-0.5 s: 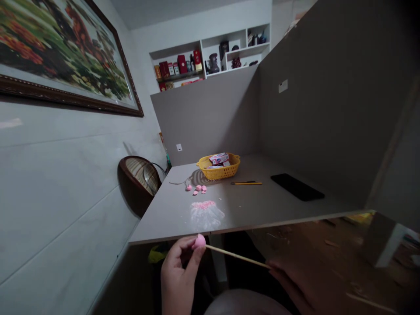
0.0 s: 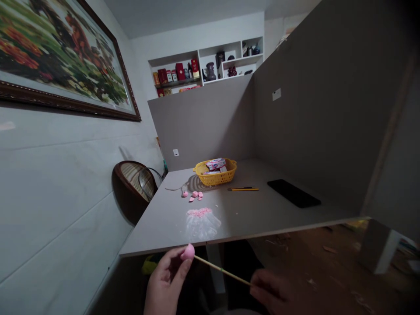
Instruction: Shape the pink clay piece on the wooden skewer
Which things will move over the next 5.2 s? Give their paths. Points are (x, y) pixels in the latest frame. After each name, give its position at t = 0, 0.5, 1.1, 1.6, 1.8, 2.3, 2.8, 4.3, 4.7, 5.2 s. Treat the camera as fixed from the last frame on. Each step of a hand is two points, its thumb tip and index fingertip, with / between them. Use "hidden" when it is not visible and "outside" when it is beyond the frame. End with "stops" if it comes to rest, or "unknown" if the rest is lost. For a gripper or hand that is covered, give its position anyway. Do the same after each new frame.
pink clay ball: (189, 252) (176, 251) (176, 253) (175, 256) (175, 253) (177, 253) (175, 253) (175, 252) (172, 254) (178, 254)
wooden skewer: (222, 270) (213, 276) (212, 281) (214, 273) (215, 270) (215, 271) (210, 276) (213, 273) (212, 266) (216, 271)
left hand: (189, 258)/(186, 249) (179, 255)/(175, 250) (177, 255)/(176, 254) (175, 258)/(174, 256) (175, 255)/(174, 254) (177, 255)/(177, 254) (175, 257)/(175, 254) (175, 257)/(175, 256) (173, 255)/(172, 254) (178, 255)/(178, 253)
right hand: (250, 289)/(254, 302) (236, 291)/outside (236, 295)/outside unknown

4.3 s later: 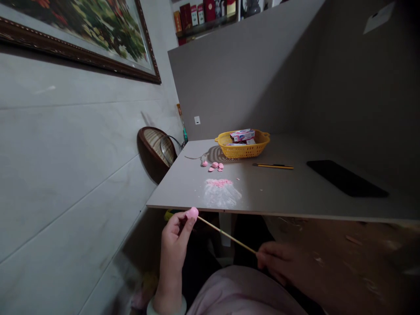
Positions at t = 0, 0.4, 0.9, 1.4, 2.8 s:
right hand: (256, 256)/(265, 275) (259, 249)/(254, 248) (259, 250)/(259, 256) (250, 256)/(256, 268) (258, 250)/(258, 256)

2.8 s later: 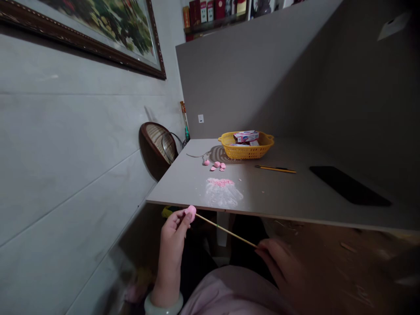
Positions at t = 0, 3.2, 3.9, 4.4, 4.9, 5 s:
pink clay ball: (191, 212) (190, 211) (173, 210) (182, 212) stops
wooden skewer: (226, 231) hidden hidden hidden (218, 238) (222, 230)
left hand: (191, 212)/(191, 210) (185, 210)/(185, 211) (171, 210)/(173, 214) (181, 213)/(180, 211) (186, 216)/(185, 214) (185, 213)/(184, 212)

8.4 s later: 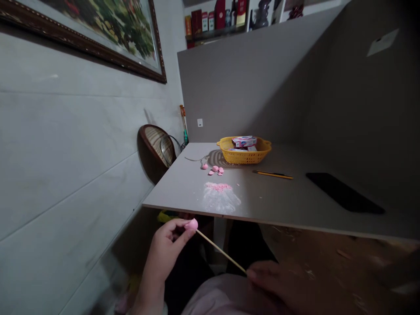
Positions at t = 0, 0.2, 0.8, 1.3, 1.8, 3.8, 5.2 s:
pink clay ball: (193, 225) (188, 222) (191, 221) (188, 219) (190, 217) (198, 215) (194, 213)
wooden skewer: (222, 251) (225, 237) (227, 238) (226, 236) (228, 233) hidden (227, 230)
left hand: (194, 228)/(192, 226) (189, 220)/(187, 221) (191, 224)/(189, 218) (188, 222)/(187, 216) (189, 220)/(188, 215) (198, 218)/(198, 216) (194, 215)/(194, 214)
right hand: (245, 269)/(254, 293) (258, 251)/(255, 255) (256, 257)/(257, 265) (255, 255)/(255, 256) (253, 253)/(253, 251) unknown

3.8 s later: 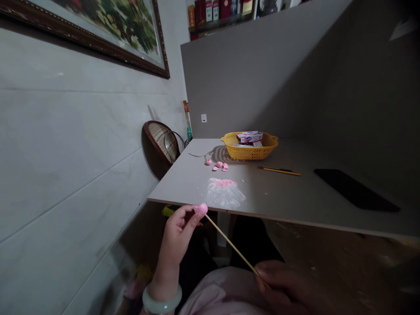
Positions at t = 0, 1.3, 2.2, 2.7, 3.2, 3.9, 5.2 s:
pink clay ball: (202, 209) (198, 206) (190, 198) (195, 206) (195, 206) (197, 210) (195, 207)
wooden skewer: hidden (231, 224) hidden hidden (236, 230) (230, 233) (224, 232)
left hand: (202, 212)/(202, 209) (198, 209)/(198, 208) (192, 202)/(192, 202) (192, 206)/(193, 210) (195, 209)/(193, 206) (199, 214)/(197, 212) (197, 209)/(195, 207)

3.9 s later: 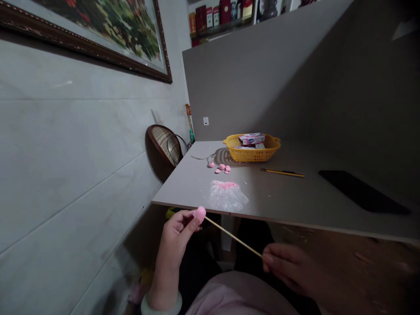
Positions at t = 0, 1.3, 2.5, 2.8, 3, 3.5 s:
wooden skewer: (234, 237) (228, 236) (235, 227) (233, 236) (231, 231) (233, 231)
right hand: (258, 258)/(267, 277) (253, 256)/(259, 276) (265, 250)/(264, 251) (266, 259)/(272, 280) (257, 252)/(260, 263) (260, 253)/(262, 265)

